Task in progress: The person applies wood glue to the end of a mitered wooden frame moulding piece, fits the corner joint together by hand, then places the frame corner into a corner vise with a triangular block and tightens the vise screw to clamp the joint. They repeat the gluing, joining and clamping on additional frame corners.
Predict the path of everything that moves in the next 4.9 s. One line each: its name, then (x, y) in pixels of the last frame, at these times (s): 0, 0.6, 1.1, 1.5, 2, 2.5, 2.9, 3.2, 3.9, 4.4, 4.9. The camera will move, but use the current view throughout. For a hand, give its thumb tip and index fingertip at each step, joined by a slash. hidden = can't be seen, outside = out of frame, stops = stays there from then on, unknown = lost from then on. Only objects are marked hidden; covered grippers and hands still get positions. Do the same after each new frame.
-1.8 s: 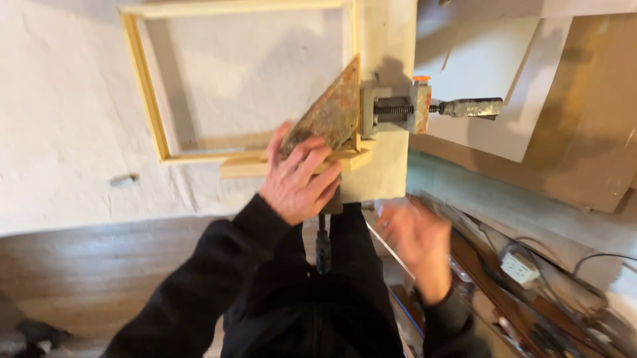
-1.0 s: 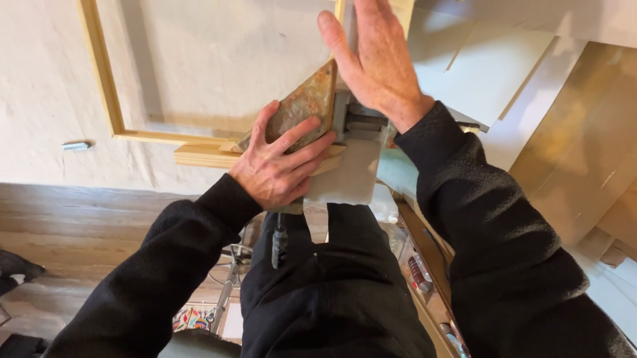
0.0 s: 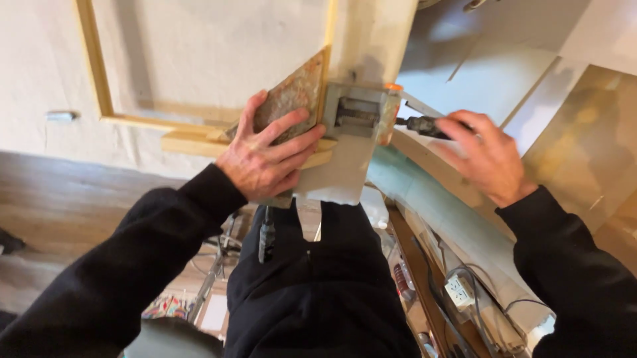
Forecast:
black vise screw handle: (434, 127) (434, 133) (428, 128) (420, 127) (422, 127) (425, 126) (418, 128) (407, 114) (462, 96) hidden hidden
black vise screw handle: (266, 242) (266, 242) (266, 242) (266, 242) (266, 242) (266, 242) (266, 242) (266, 242) (295, 218) (304, 228) (301, 228)
rectangular light wooden frame: (209, 48) (209, 48) (209, 48) (209, 48) (207, 40) (210, 34) (210, 34) (210, 34) (210, 34) (210, 34) (276, 38)
short mitered wooden moulding piece: (245, 148) (245, 148) (245, 148) (245, 148) (245, 148) (245, 148) (245, 148) (245, 148) (245, 148) (245, 148) (321, 153)
left hand: (296, 168)/(313, 144) (296, 170)/(313, 145) (294, 167)/(310, 144) (299, 168)/(305, 147) (298, 166)/(304, 146) (298, 160)/(302, 143) (294, 164)/(302, 142) (293, 161)/(300, 137) (322, 149)/(335, 121) (325, 145)/(340, 121) (222, 113)/(233, 94)
right hand: (444, 132)/(446, 113) (435, 142)/(436, 119) (426, 134)/(428, 124) (370, 38)/(362, 5) (353, 9)/(346, 1) (420, 124)/(430, 81) (412, 124)/(426, 124) (407, 125)/(425, 131) (302, 208)/(278, 220) (281, 201)/(336, 201) (281, 152)/(346, 141)

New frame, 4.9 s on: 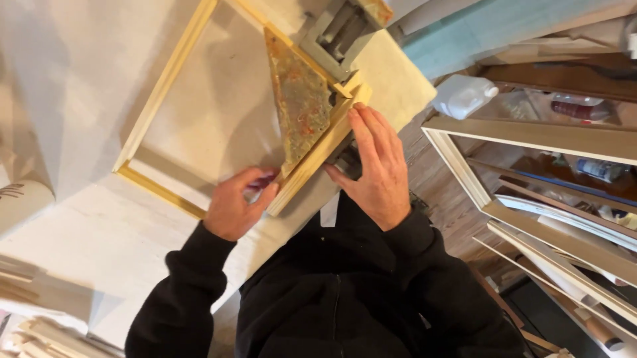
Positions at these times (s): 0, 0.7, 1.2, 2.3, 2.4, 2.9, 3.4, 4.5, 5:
rectangular light wooden frame: (229, 114) (237, 106) (236, 104) (236, 104) (236, 104) (230, 102) (221, 111) stops
left hand: (272, 184)/(268, 165) (272, 185)/(276, 172) (272, 184)/(277, 171) (267, 184)/(272, 170) (267, 184)/(272, 169) (263, 184)/(267, 172) (255, 188)/(258, 176) stops
right hand: (328, 168)/(352, 110) (332, 164)/(341, 116) (330, 167)/(339, 115) (346, 99)/(358, 95) (346, 98)/(359, 94) (346, 104)/(359, 92) (364, 119)/(377, 106) (333, 143)/(363, 104) (343, 149)/(325, 131)

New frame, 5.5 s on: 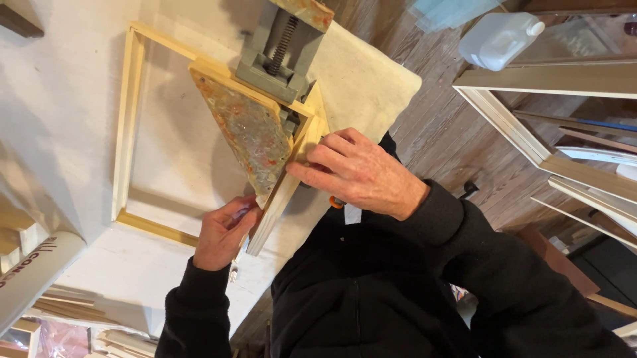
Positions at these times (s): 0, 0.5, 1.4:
right hand: (324, 182)/(288, 163) (329, 189)/(293, 165) (277, 226)/(286, 199)

